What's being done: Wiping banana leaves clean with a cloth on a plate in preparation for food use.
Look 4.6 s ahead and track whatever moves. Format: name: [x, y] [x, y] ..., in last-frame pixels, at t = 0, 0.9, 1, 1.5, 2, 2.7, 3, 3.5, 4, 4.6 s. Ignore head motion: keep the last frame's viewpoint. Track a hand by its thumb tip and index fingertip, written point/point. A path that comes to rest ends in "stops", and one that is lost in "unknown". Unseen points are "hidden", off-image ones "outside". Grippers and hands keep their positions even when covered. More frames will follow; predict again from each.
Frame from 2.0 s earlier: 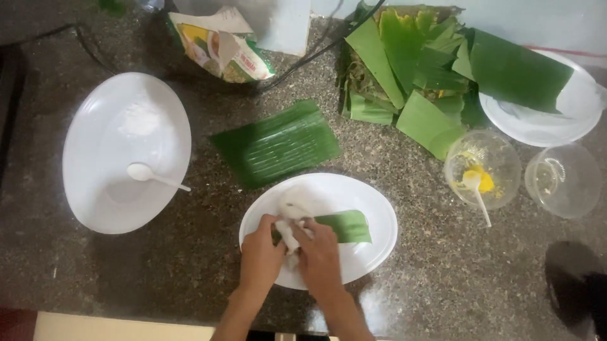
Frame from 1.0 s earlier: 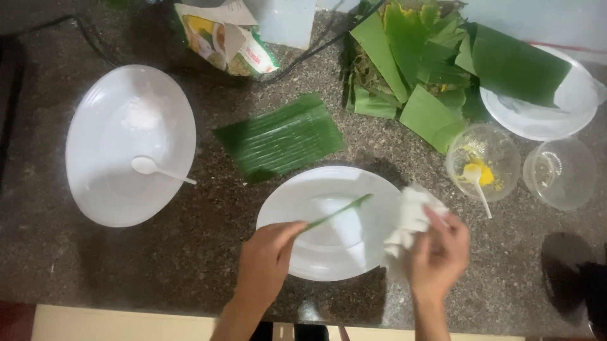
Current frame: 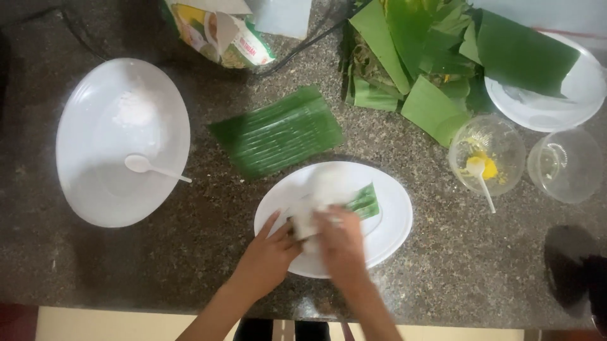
white wiping cloth: [319, 201] [337, 192] [332, 202] [341, 221] [365, 243] [345, 208] [352, 199] [345, 186] [343, 182] [383, 211]
narrow banana leaf strip: [353, 208] [319, 229] [331, 211] [327, 215] [335, 207] [274, 162] [265, 138] stops
small banana leaf piece with yellowed edge: [434, 111] [434, 111] [434, 111] [434, 111] [434, 111] [434, 111] [434, 111] [438, 104] [395, 125] [323, 213]
left hand: [290, 253]/[307, 244] [324, 192]/[323, 195] [313, 195]/[325, 193] [317, 192]/[346, 190] [327, 237]/[323, 210] [250, 172]/[250, 157] [242, 143]/[227, 123] [419, 89]/[438, 66] [363, 119]/[358, 110] [302, 230]/[292, 222]
right hand: [330, 224]/[324, 211] [334, 222]/[329, 205] [323, 232]/[318, 218] [347, 236]/[341, 225] [380, 247]/[374, 235] [357, 211]/[352, 199] [358, 210]/[356, 198] [337, 202]/[341, 191] [342, 197]/[345, 186] [394, 209]/[395, 193]

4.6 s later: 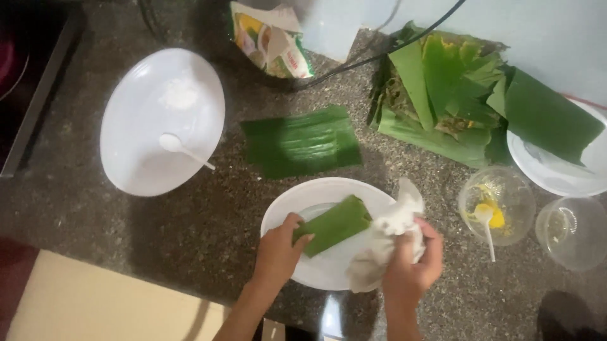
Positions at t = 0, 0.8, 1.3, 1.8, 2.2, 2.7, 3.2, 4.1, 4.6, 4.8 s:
white wiping cloth: [391, 235] [358, 210] [404, 230] [327, 243] [344, 221] [323, 222] [402, 299] [340, 217] [390, 273] [393, 225]
small banana leaf piece with yellowed edge: [332, 225] [323, 234] [342, 227] [335, 222] [325, 233] [333, 230] [348, 232] [303, 219] [283, 199] [266, 158]
left hand: [310, 237]/[302, 227] [310, 237]/[300, 221] [316, 240]/[313, 232] [295, 262]/[311, 248] [293, 266]/[317, 240] [292, 263]/[310, 248] [339, 240]/[336, 215] [313, 226]/[312, 227] [280, 205]/[279, 200] [267, 171]/[257, 179]
right hand: [402, 235]/[406, 221] [358, 225]/[354, 218] [421, 238]/[420, 220] [340, 243]/[342, 238] [360, 244]/[340, 224] [337, 244]/[325, 228] [426, 299]/[427, 275] [335, 243]/[338, 231] [408, 289]/[407, 261] [388, 259]/[391, 232]

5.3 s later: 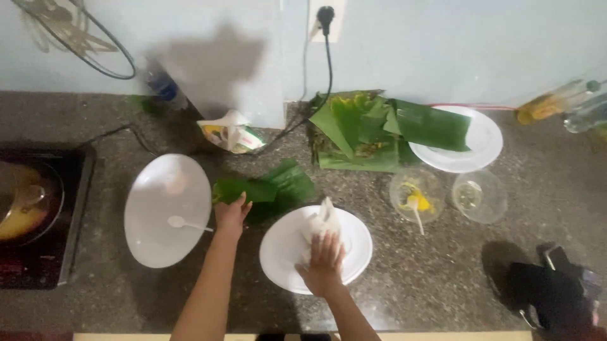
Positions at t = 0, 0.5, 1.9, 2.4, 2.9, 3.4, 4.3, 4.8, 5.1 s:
white wiping cloth: [323, 224] [323, 224] [329, 219] [327, 213] [358, 259] [393, 289] [316, 240] [294, 241] [334, 225]
small banana leaf piece with yellowed edge: [244, 191] [264, 183] stops
large banana leaf sheet: [432, 127] [432, 127] [469, 58] [315, 180] [291, 267] [304, 234] [305, 230] [310, 228] [300, 230]
left hand: [245, 193]/[230, 204] [290, 201]/[287, 198] [423, 56]/[430, 45] [282, 185]/[289, 171] [233, 273]/[243, 274] [266, 209]/[263, 198] [301, 272]/[301, 248] [297, 273]/[294, 256] [299, 273]/[299, 252]
right hand: [296, 262]/[316, 234] [299, 257]/[317, 232] [316, 236]/[318, 231] [301, 254]/[319, 228] [362, 254]/[363, 243] [403, 292]/[401, 281] [333, 259]/[319, 242] [301, 272]/[292, 246] [342, 255]/[330, 232]

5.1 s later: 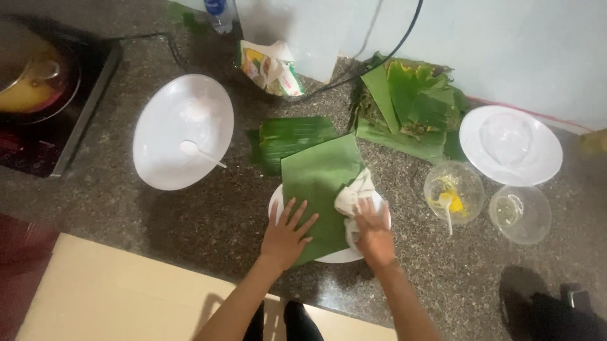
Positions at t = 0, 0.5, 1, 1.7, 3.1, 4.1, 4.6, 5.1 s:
white wiping cloth: [358, 201] [413, 254] [458, 285] [387, 265] [322, 203] [404, 288] [402, 289] [382, 248]
large banana leaf sheet: [322, 194] [329, 201] [389, 235] [331, 225] [340, 236] [339, 241] [345, 232] [350, 190]
left hand: [312, 237]/[317, 216] [296, 265]/[311, 249] [312, 239]/[335, 224] [318, 224]/[320, 205] [320, 234]/[320, 215] [314, 225]/[296, 191] [320, 207]/[312, 211] [310, 178]/[309, 164]
right hand: [358, 234]/[352, 206] [420, 264]/[419, 251] [453, 290]/[455, 278] [405, 266]/[395, 265] [319, 235]/[319, 207] [415, 298]/[417, 292] [397, 284]/[393, 287] [387, 248]/[397, 241]

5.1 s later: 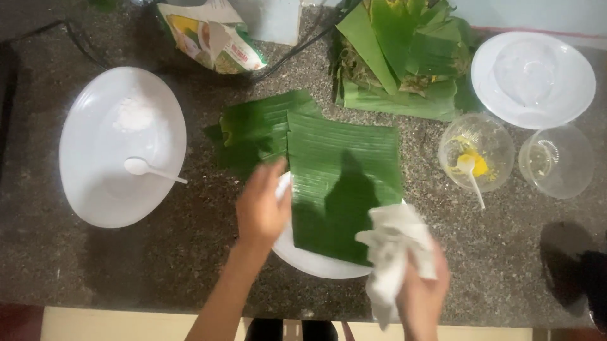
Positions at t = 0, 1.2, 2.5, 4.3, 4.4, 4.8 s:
white wiping cloth: [396, 251] [346, 231] [380, 229] hidden hidden [295, 223]
large banana leaf sheet: [343, 188] [338, 185] [329, 175] [353, 234] [332, 225] [329, 215]
left hand: [289, 183]/[284, 165] [302, 221]/[298, 187] [311, 222]/[310, 196] [290, 190]/[294, 185] [283, 189]/[280, 182] [285, 195]/[280, 174]
right hand: [404, 252]/[415, 238] [340, 234]/[353, 223] [370, 230]/[383, 213] unknown

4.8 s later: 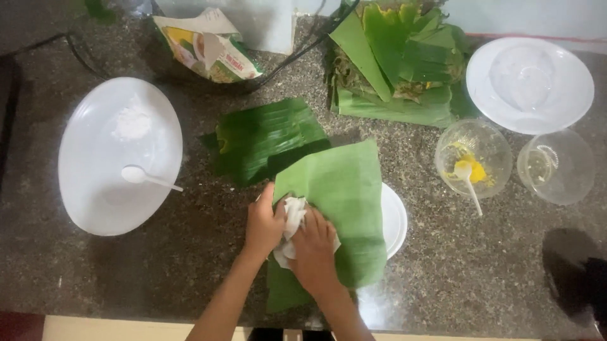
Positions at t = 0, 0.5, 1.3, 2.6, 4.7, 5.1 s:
white wiping cloth: [296, 227] [406, 223] [321, 211] [304, 207] [449, 285] [339, 210]
large banana leaf sheet: [330, 220] [332, 217] [330, 235] [341, 235] [292, 142] [299, 137]
left hand: [285, 199]/[280, 178] [284, 201]/[285, 192] [305, 262]/[310, 235] [303, 261]/[308, 240] [223, 172]/[249, 175] [261, 158]/[268, 145]
right hand: [291, 250]/[295, 230] [396, 237]/[406, 214] [336, 230]/[328, 214] [306, 227]/[287, 213] [444, 277]/[433, 289] [320, 210]/[322, 206]

